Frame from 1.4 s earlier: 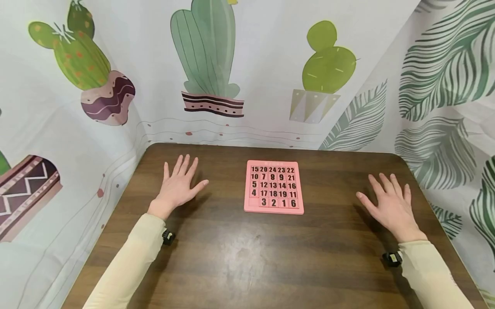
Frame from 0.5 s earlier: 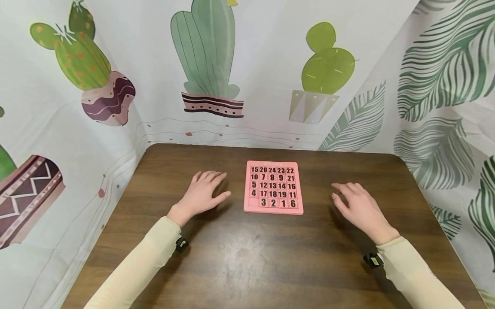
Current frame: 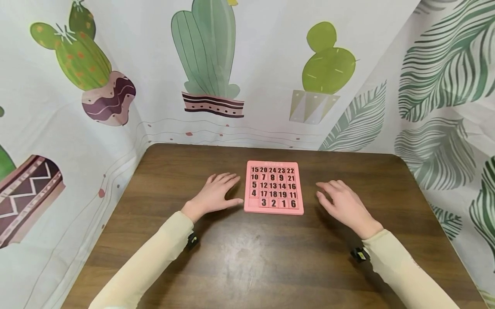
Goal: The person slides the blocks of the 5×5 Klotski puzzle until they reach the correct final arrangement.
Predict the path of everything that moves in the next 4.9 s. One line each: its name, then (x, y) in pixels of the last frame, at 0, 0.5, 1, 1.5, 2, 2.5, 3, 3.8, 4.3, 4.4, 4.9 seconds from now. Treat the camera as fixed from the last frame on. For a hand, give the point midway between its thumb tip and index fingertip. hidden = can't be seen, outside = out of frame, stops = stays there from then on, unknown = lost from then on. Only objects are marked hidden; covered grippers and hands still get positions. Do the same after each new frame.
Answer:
pink tile 4: (254, 193) (254, 193) (254, 193) (254, 194) (254, 201) stops
pink tile 5: (254, 185) (254, 185) (254, 185) (254, 185) (254, 185) (254, 186) (254, 190) (255, 195) stops
pink tile 10: (254, 177) (254, 177) (254, 177) (254, 177) (254, 177) (254, 177) (254, 177) (255, 179) (255, 183) stops
right hand: (318, 190) (297, 192) (273, 200) (262, 199) (260, 207) (258, 195) (259, 196) (259, 188) (259, 193) (259, 195) (258, 181)

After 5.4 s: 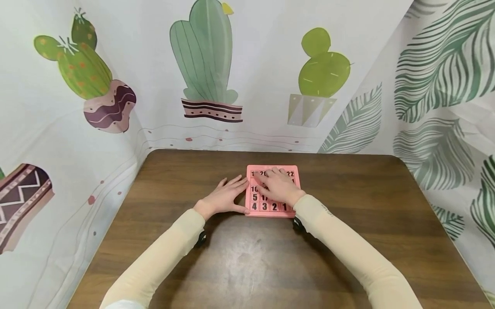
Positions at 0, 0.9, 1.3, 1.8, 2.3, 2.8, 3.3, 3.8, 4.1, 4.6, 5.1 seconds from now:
right hand: (256, 182) (260, 184) (264, 181) (258, 180) (275, 178) (268, 179) (273, 178) (285, 180) (283, 180) (277, 180) (291, 179)

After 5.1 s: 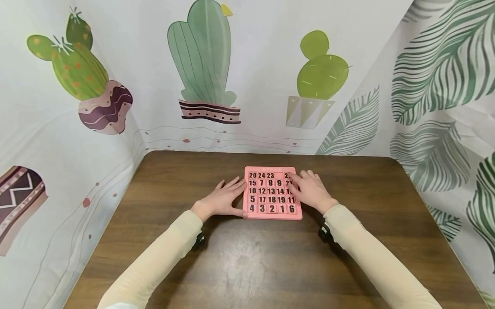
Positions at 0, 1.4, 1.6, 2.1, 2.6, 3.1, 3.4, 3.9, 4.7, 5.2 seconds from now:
right hand: (289, 181) (285, 184) (284, 183) (293, 189) (295, 193) (294, 190) (293, 188) (292, 184) (296, 199) (296, 196)

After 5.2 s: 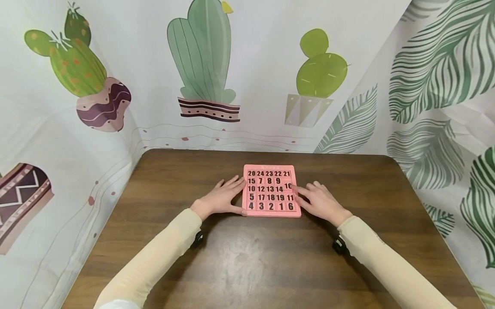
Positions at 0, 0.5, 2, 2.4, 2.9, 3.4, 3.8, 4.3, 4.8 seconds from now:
right hand: (295, 194) (294, 190) (297, 208) (296, 206) (296, 202) (294, 199) (296, 210) (299, 214) (297, 208)

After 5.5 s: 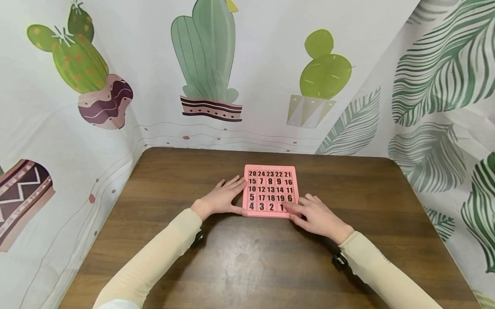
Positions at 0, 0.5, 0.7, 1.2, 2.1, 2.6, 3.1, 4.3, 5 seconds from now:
pink tile 3: (261, 206) (261, 206) (261, 206) (261, 206) (261, 206) (261, 206) (262, 207) (272, 206) (272, 206)
right hand: (288, 212) (290, 214) (295, 215) (285, 213) (285, 216) (281, 214) (266, 216) (268, 213) (261, 214)

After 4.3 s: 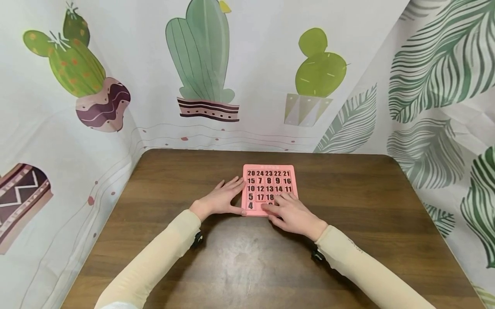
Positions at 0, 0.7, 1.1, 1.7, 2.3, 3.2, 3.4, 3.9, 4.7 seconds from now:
pink tile 4: (251, 206) (256, 206) (261, 206) hidden hidden hidden hidden hidden (260, 207)
right hand: (266, 212) (260, 213) (265, 213) (256, 200) (256, 207) (255, 195) (255, 196) (255, 204) (255, 188)

